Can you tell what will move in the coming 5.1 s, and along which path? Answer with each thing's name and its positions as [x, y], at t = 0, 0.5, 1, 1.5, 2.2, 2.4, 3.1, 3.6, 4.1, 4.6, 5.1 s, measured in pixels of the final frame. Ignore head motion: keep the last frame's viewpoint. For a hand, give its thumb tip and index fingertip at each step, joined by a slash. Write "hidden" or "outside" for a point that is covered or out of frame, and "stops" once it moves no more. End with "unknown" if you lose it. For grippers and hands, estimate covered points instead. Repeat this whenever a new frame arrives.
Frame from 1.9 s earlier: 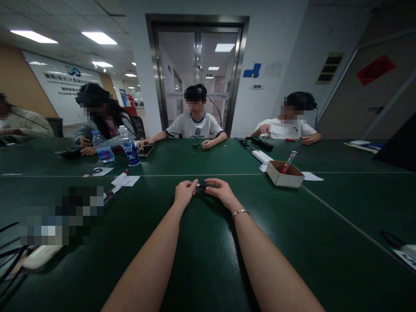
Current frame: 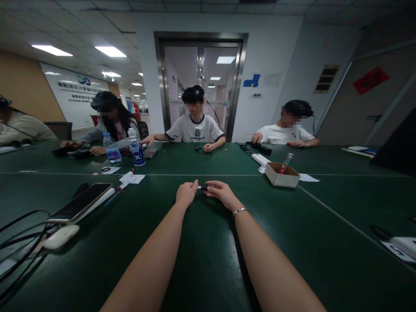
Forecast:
left hand: [199, 179]/[196, 193] [200, 180]/[198, 187] [202, 183]/[201, 185] [201, 180]/[199, 191] [199, 177]/[199, 192] [201, 182]/[202, 190] [202, 180]/[200, 186] [202, 179]/[199, 189] [199, 177]/[197, 190] [201, 180]/[200, 186] [200, 181]/[200, 181]

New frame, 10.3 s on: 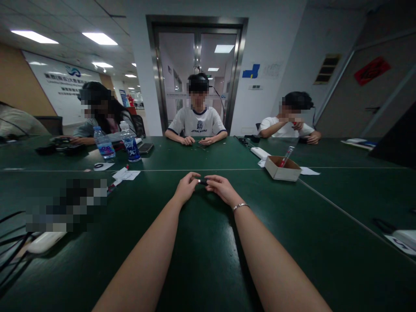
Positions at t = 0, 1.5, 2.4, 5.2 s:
right hand: [205, 182]/[205, 178] [205, 183]/[205, 178] [202, 191]/[202, 185] unknown

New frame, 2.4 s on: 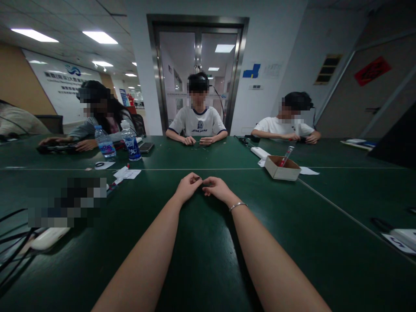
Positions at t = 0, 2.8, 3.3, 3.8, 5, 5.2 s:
small black device with silver tip: [203, 183] hidden [109, 266] [184, 220] [208, 180] [209, 180]

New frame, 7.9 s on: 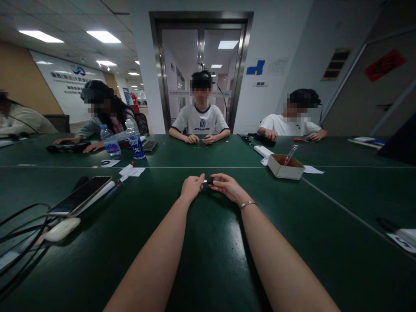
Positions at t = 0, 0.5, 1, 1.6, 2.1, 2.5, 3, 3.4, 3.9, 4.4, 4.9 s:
left hand: [204, 174]/[202, 188] [209, 179]/[205, 178] [206, 177]/[206, 174] [204, 177]/[206, 176] [203, 176]/[205, 175] [204, 178]/[203, 172] [204, 177]/[206, 176] stops

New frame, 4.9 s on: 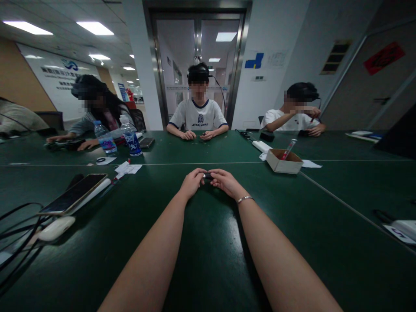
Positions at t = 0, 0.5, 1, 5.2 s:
left hand: [202, 174]/[207, 173] [204, 173]/[207, 174] [203, 175]/[207, 174] [135, 185]/[131, 179]
right hand: [209, 175]/[209, 172] [209, 174]/[209, 172] [209, 175]/[209, 172] [197, 181]/[201, 179]

